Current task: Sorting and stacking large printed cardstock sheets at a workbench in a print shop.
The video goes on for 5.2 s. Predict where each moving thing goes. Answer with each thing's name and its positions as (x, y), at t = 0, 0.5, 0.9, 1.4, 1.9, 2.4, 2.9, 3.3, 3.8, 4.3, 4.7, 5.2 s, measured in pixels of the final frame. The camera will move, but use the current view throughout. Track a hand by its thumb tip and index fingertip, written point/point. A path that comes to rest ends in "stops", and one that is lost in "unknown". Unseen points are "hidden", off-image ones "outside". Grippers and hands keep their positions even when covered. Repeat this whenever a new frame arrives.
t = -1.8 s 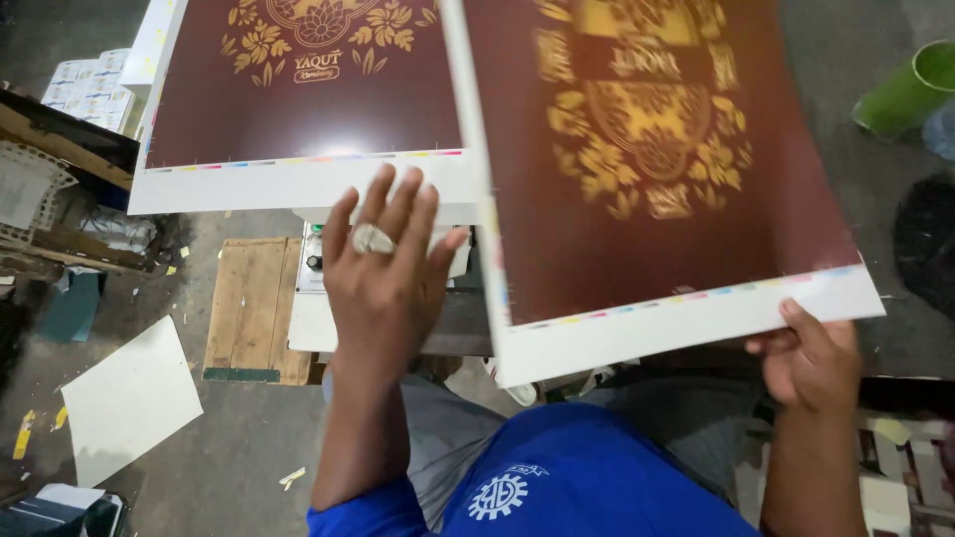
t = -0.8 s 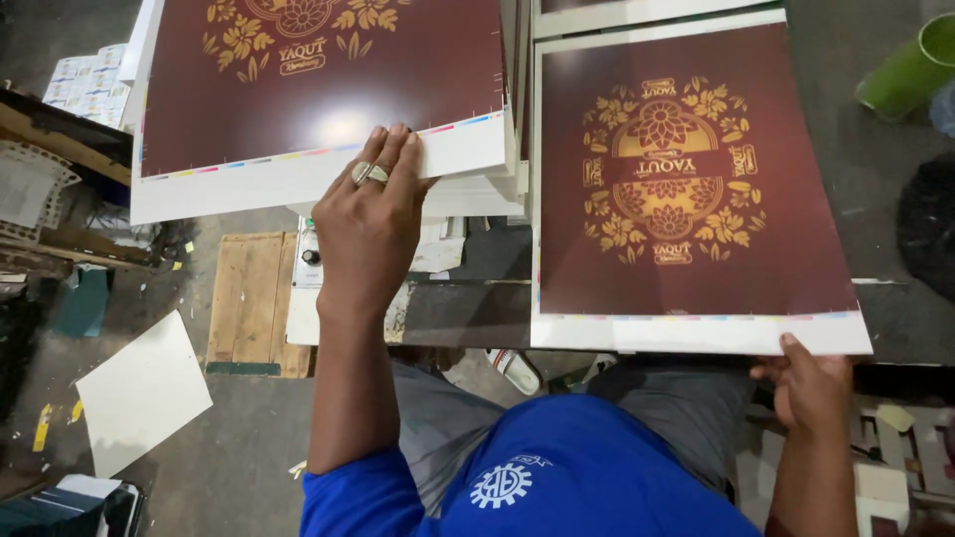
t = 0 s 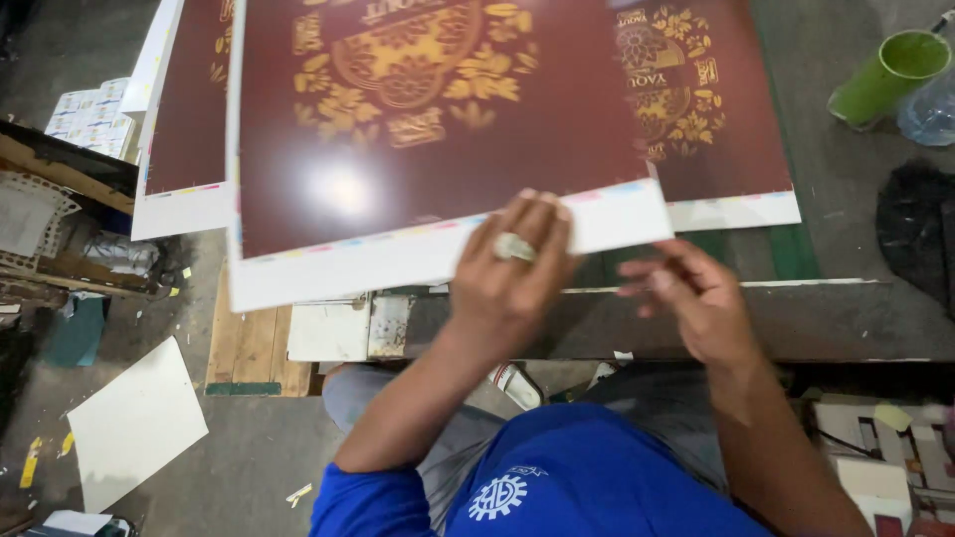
maroon and gold printed sheet: (425, 82) (560, 91) (690, 158) (680, 191) (647, 150) (674, 98) (674, 98) (674, 98) (674, 98) hidden hidden hidden
maroon and gold printed sheet: (191, 97) (191, 97) (191, 97) (317, 74) (294, 87) (391, 92) (519, 99) (678, 129) (678, 189) (650, 157) (631, 118) (631, 118)
maroon and gold printed sheet: hidden hidden hidden hidden hidden (171, 130) (171, 130) (171, 130) (323, 82) (300, 93) (304, 94) (472, 88)
left hand: (567, 244)/(559, 208) (492, 272)/(471, 222) (425, 193)/(406, 142) (430, 183)/(411, 136) (386, 156)/(379, 124) (506, 217)/(507, 181) (605, 350)/(593, 284) (439, 222)/(409, 163) (417, 168)/(410, 131) (377, 158)/(376, 125) (388, 183)/(384, 153) (621, 312)/(612, 251)
right hand: (668, 273)/(661, 239) (723, 271)/(724, 252) (810, 348)/(819, 339) (803, 364)/(812, 354) (771, 280)/(770, 267) (713, 272)/(717, 245) (709, 253)/(706, 228) (803, 330)/(813, 312) (808, 364)/(814, 355) (772, 296)/(774, 283) (753, 292)/(762, 268) (655, 249)/(645, 217)

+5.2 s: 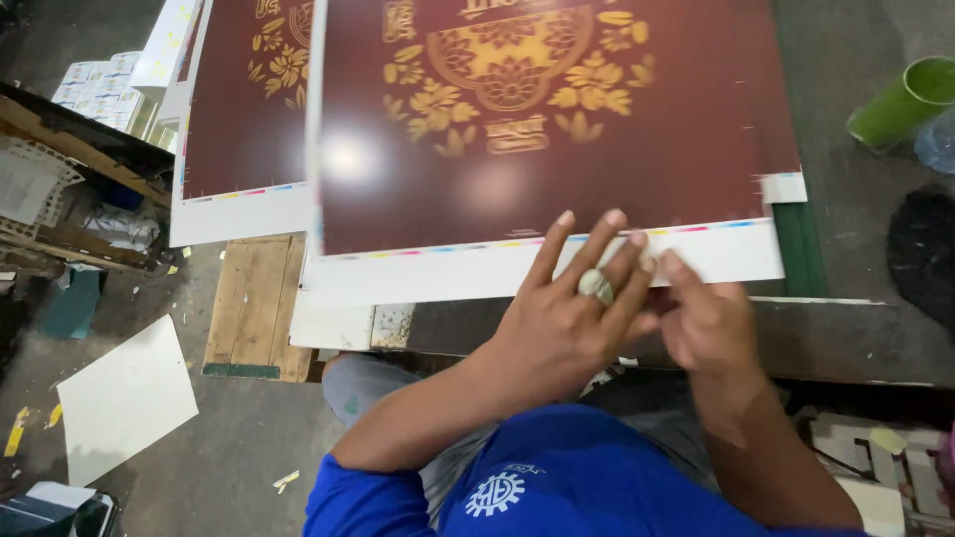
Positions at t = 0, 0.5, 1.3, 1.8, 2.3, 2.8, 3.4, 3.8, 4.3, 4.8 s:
maroon and gold printed sheet: (530, 82) (698, 145) (693, 194) (677, 150) (677, 150) (677, 150) (677, 150) hidden hidden hidden
maroon and gold printed sheet: (251, 90) (251, 90) (365, 70) (273, 79) (527, 101) (675, 136) (717, 209) (688, 192) (683, 142) (683, 142)
maroon and gold printed sheet: hidden hidden hidden (445, 90) (445, 90) (445, 90) (360, 67) (374, 88) (372, 97) (511, 103)
left hand: (641, 319)/(637, 258) (468, 223)/(431, 151) (423, 181)/(417, 138) (344, 124)/(342, 96) (621, 298)/(631, 240) (477, 221)/(453, 160) (396, 137)/(411, 117) (404, 200)/(424, 159) (409, 216)/(430, 181) (626, 325)/(629, 261)
right hand: (674, 261)/(664, 229) (814, 350)/(824, 332) (788, 365)/(804, 345) (783, 321)/(788, 307) (658, 278)/(647, 240) (790, 329)/(790, 325) (816, 391)/(825, 389) (767, 361)/(779, 342) (756, 312)/(760, 299) (666, 270)/(658, 242)

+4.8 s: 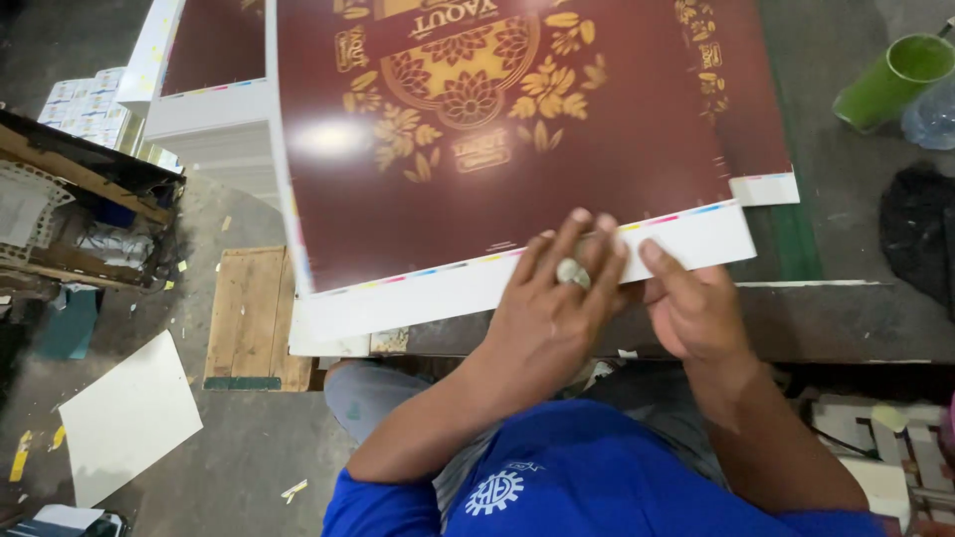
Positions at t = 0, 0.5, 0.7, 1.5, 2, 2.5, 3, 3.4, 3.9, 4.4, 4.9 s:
maroon and gold printed sheet: (485, 90) (663, 130) (697, 154) (677, 179) outside outside outside outside outside hidden hidden
maroon and gold printed sheet: (212, 42) (212, 42) (212, 42) (366, 72) (368, 62) (497, 34) (663, 106) (723, 168) (680, 173) (668, 124) (668, 124)
maroon and gold printed sheet: hidden hidden hidden (194, 41) (194, 41) (194, 41) (194, 41) (338, 15) (359, 56) (355, 68) (525, 69)
left hand: (616, 309)/(617, 246) (443, 159)/(403, 89) (451, 162)/(398, 90) (431, 168)/(425, 139) (425, 210)/(428, 179) (613, 291)/(602, 236) (425, 143)/(388, 73) (408, 138)/(393, 102) (420, 196)/(410, 172) (416, 211)/(407, 181) (630, 296)/(617, 240)
right hand: (656, 254)/(648, 227) (798, 325)/(804, 318) (821, 363)/(824, 355) (785, 344)/(800, 326) (769, 300)/(784, 284) (655, 250)/(643, 225) (783, 316)/(789, 306) (828, 368)/(837, 360) (789, 356)/(796, 340) (766, 307)/(775, 289) (647, 263)/(633, 230)

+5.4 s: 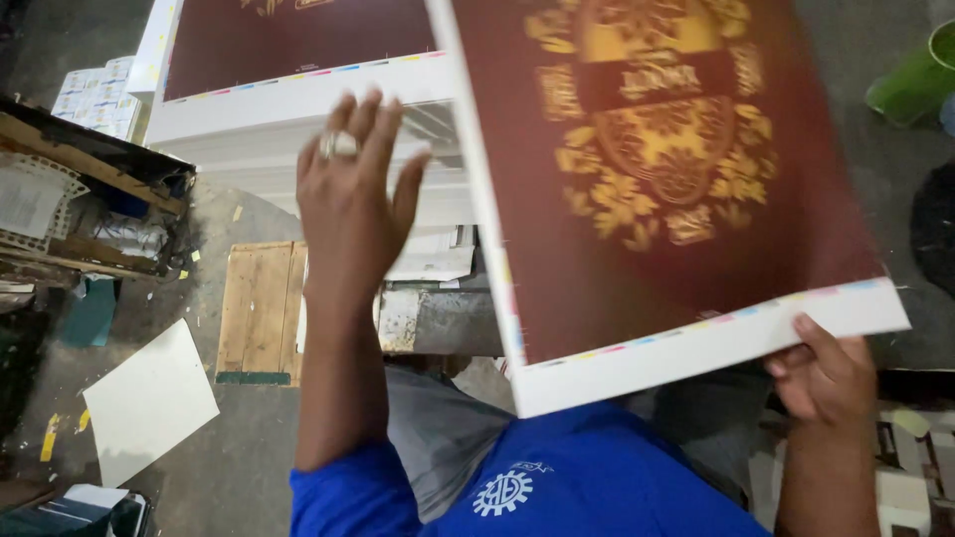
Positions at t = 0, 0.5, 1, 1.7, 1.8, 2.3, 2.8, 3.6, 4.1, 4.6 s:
maroon and gold printed sheet: (664, 119) (730, 165) (694, 180) (708, 97) (708, 97) (708, 97) hidden hidden hidden hidden
maroon and gold printed sheet: (298, 37) (334, 56) (359, 76) (407, 91) (440, 91) (568, 88) (725, 153) (680, 156) (660, 115) (701, 65)
maroon and gold printed sheet: hidden hidden (194, 49) (194, 49) (194, 49) (194, 49) (194, 49) (342, 88) (328, 109) (418, 104)
left hand: (425, 162)/(394, 107) (409, 154)/(387, 120) (419, 195)/(406, 173) (496, 255)/(489, 219) (541, 269)/(531, 227) (506, 246)/(458, 166) (421, 142)/(374, 83) (412, 197)/(399, 167) (415, 203)/(399, 175) (579, 258)/(561, 221)
right hand: (801, 323)/(807, 316) (847, 370)/(857, 366) (799, 346)/(806, 335) (706, 290)/(705, 261) (679, 288)/(674, 258) (729, 266)/(731, 246) (842, 354)/(849, 349) (782, 300)/(788, 289) (759, 224)/(756, 214) (667, 261)/(659, 221)

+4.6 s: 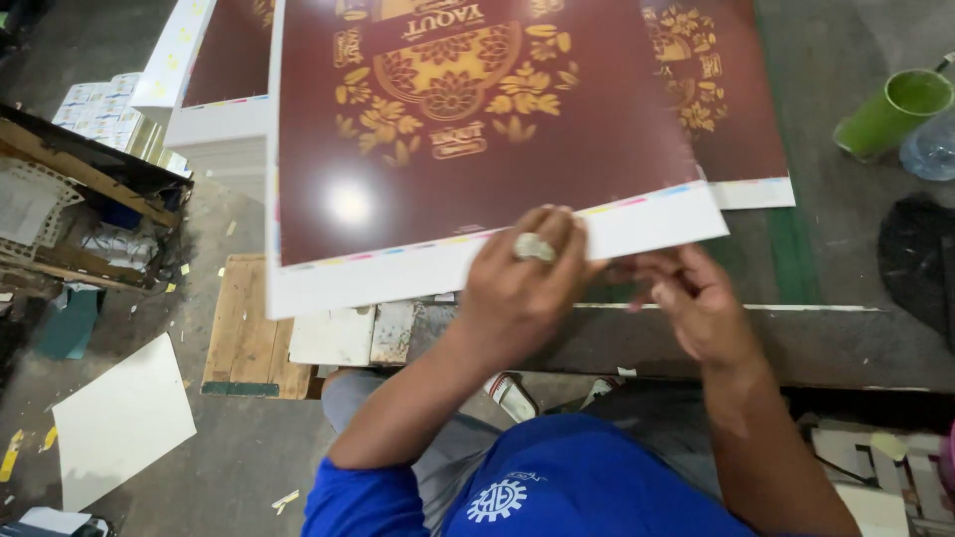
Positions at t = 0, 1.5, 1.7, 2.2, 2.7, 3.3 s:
maroon and gold printed sheet: (470, 90) (680, 184) (666, 152) (724, 105) hidden hidden
maroon and gold printed sheet: (227, 52) (377, 80) (371, 91) (471, 99) (577, 104) (723, 181)
left hand: (589, 259)/(575, 222) (443, 171)/(430, 147) (452, 183)/(438, 155) (596, 266)/(580, 226) (597, 323)/(579, 252) (462, 141)/(420, 86)
right hand: (667, 272)/(659, 234) (780, 334)/(787, 319) (770, 285)/(771, 272) (680, 289)/(675, 251) (736, 281)/(732, 277) (830, 384)/(838, 370)

